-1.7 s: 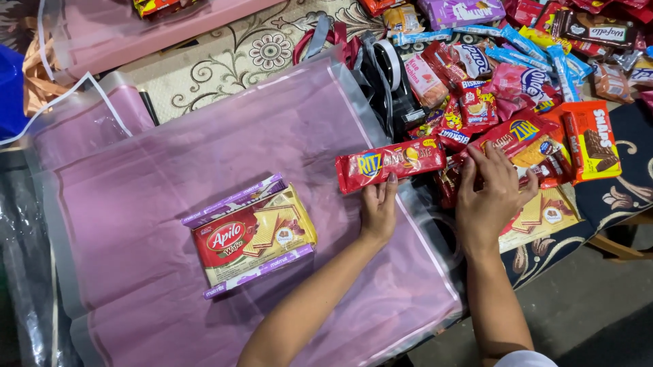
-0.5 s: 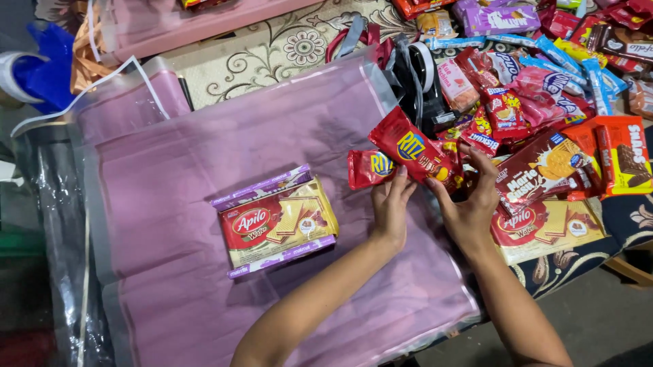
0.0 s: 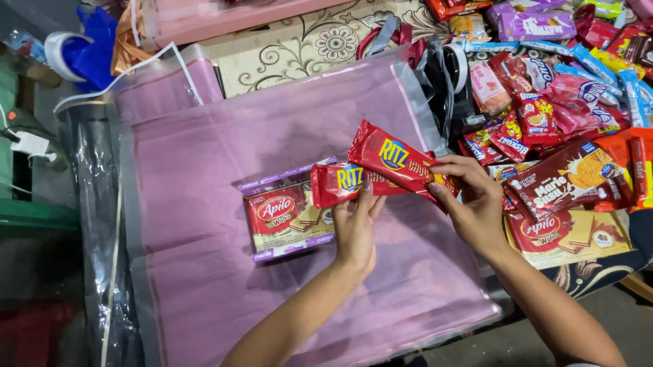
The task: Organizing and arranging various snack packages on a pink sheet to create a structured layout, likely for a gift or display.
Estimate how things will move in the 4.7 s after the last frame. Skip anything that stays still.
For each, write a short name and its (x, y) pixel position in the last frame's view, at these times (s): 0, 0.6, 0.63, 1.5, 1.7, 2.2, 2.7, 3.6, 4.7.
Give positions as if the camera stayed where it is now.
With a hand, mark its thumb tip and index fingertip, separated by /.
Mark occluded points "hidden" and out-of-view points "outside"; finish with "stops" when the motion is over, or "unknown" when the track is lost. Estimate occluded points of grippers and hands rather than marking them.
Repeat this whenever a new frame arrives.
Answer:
red Ritz chocolate pack: (363, 182) (323, 209) (321, 210) (298, 217) (298, 219) (301, 222) (302, 224) (296, 223) (293, 224)
red Ritz chocolate pack: (402, 163) (358, 174) (358, 167) (370, 168) stops
left hand: (369, 181)/(367, 175) (289, 206)/(312, 199) (288, 209)/(309, 201) (254, 234)/(239, 211) (258, 239)/(241, 219) (247, 233)/(242, 219) (252, 242)/(250, 221) (230, 237)/(241, 219) (236, 238)/(236, 215)
right hand: (429, 183)/(435, 168) (388, 175)/(381, 170) (390, 174)/(384, 170) (351, 205)/(357, 167) (348, 206)/(341, 196) (355, 209)/(346, 190) (350, 205)/(343, 196) (348, 202)/(336, 197) (371, 181)/(380, 153)

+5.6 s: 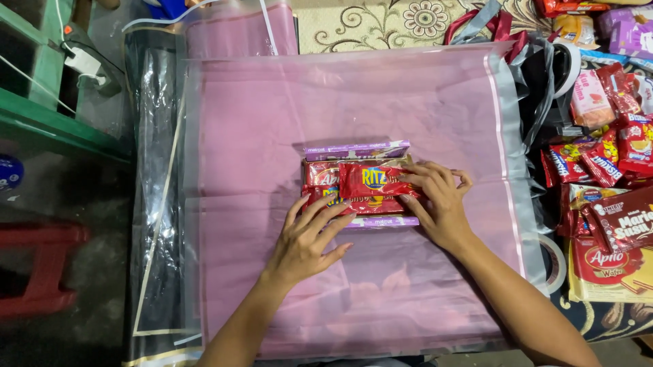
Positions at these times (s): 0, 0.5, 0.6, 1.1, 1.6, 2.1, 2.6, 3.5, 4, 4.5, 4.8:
red Ritz chocolate pack: (386, 180) (382, 182) (381, 182) (363, 168) (352, 172) stops
left hand: (350, 242)/(353, 217) (347, 232)/(350, 211) (347, 231)/(350, 211) (347, 229)/(348, 213) (346, 230)/(347, 214) (304, 199)/(309, 187) (308, 200)/(314, 194) (304, 201)/(317, 191) (305, 200)/(310, 191) (308, 201)/(311, 199) (306, 199)/(308, 192)
right hand: (402, 194)/(402, 178) (397, 201)/(396, 184) (396, 202)/(396, 183) (380, 182)/(380, 170) (366, 184)/(368, 172) (410, 165)/(410, 162) (399, 184)/(399, 177) (392, 206)/(389, 200) (400, 191)/(404, 175) (399, 184)/(398, 178) (397, 189)/(397, 181)

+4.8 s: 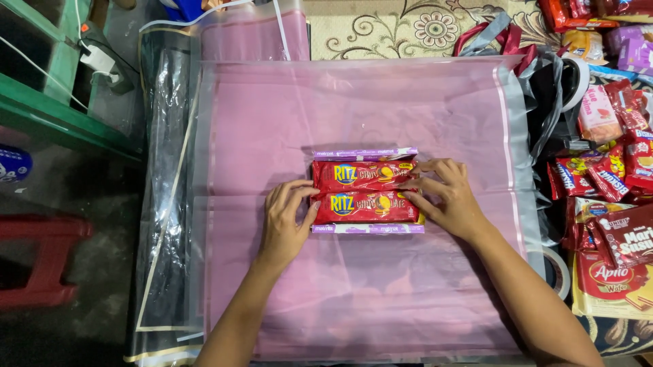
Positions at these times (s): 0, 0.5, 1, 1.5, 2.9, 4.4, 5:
left hand: (315, 201)/(318, 194) (312, 197)/(321, 188) (312, 194)/(314, 188) (313, 196)/(316, 189) (317, 201)/(324, 184) (319, 207)/(323, 181) (314, 203)/(304, 202)
right hand: (406, 195)/(406, 188) (400, 206)/(398, 192) (414, 179)/(420, 159) (411, 184)/(418, 167) (410, 183)/(408, 170) (406, 206)/(404, 181) (414, 206)/(423, 205)

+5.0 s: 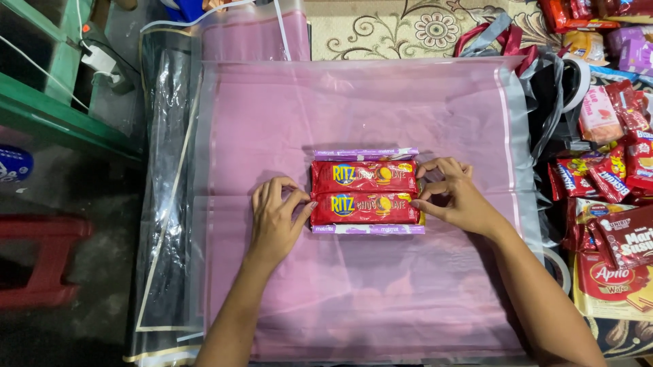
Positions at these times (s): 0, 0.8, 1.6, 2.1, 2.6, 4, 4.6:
left hand: (314, 205)/(304, 204) (317, 210)/(331, 186) (310, 205)/(314, 180) (292, 194)/(285, 177) (300, 230)/(283, 178) (524, 202)/(523, 197) (536, 211)/(537, 214)
right hand: (414, 207)/(423, 207) (412, 208)/(407, 184) (426, 181)/(428, 182) (415, 189)/(418, 184) (403, 204)/(401, 197) (573, 155)/(571, 158) (584, 190)/(633, 168)

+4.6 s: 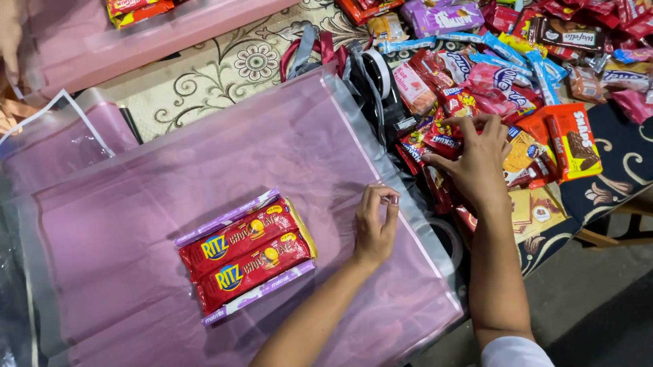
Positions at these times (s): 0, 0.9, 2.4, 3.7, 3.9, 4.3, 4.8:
small red Biskuat packet: (442, 136) (436, 144) (367, 172) (369, 185) (370, 186) (370, 184) (369, 180)
red Biskuat biscuit pack: (417, 149) (417, 159) (427, 143) (437, 141) (427, 142) stops
red Biskuat packet: (461, 106) (461, 106) (461, 106) (461, 106) (461, 106) (458, 113) (403, 165)
left hand: (393, 197)/(396, 199) (410, 203)/(386, 172) (376, 194)/(359, 186) (370, 188)/(360, 177) stops
right hand: (425, 159)/(448, 125) (418, 142)/(428, 128) (442, 127)/(446, 136) (468, 128)/(469, 128) (456, 130)/(461, 130) (450, 135)/(464, 117) (403, 193)/(401, 170)

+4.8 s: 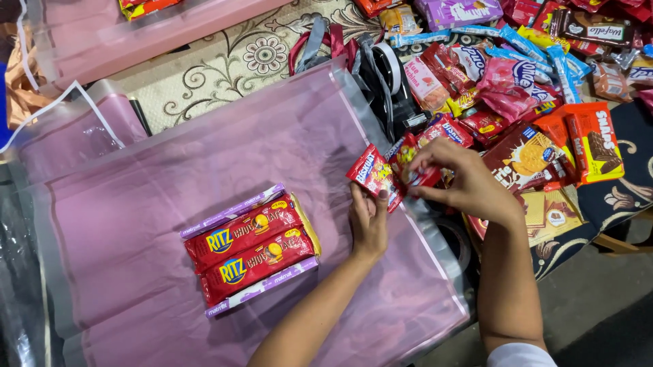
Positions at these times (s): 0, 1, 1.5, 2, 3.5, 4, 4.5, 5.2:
small red Biskuat packet: (377, 177) (380, 182) (380, 180) (379, 179) (375, 178) (390, 179) (393, 179) (454, 178)
red Biskuat biscuit pack: (441, 136) (441, 136) (441, 136) (464, 125) (510, 132) stops
red Biskuat packet: (411, 163) (410, 169) (484, 103) stops
small red Biskuat packet: hidden hidden hidden (419, 156) (400, 178) (449, 128) stops
left hand: (381, 188)/(369, 177) (392, 187)/(378, 174) (385, 189)/(371, 178) (384, 189)/(371, 177) (383, 183)/(370, 174) (394, 194)/(378, 181) (390, 198)/(363, 175) (444, 195)/(427, 166)
right hand: (410, 192)/(409, 168) (417, 176)/(425, 138) (462, 127)/(473, 126) (469, 126)/(497, 113) (400, 183)/(413, 168) (459, 128)/(474, 139) (476, 126)/(483, 131) (579, 159)/(630, 140)

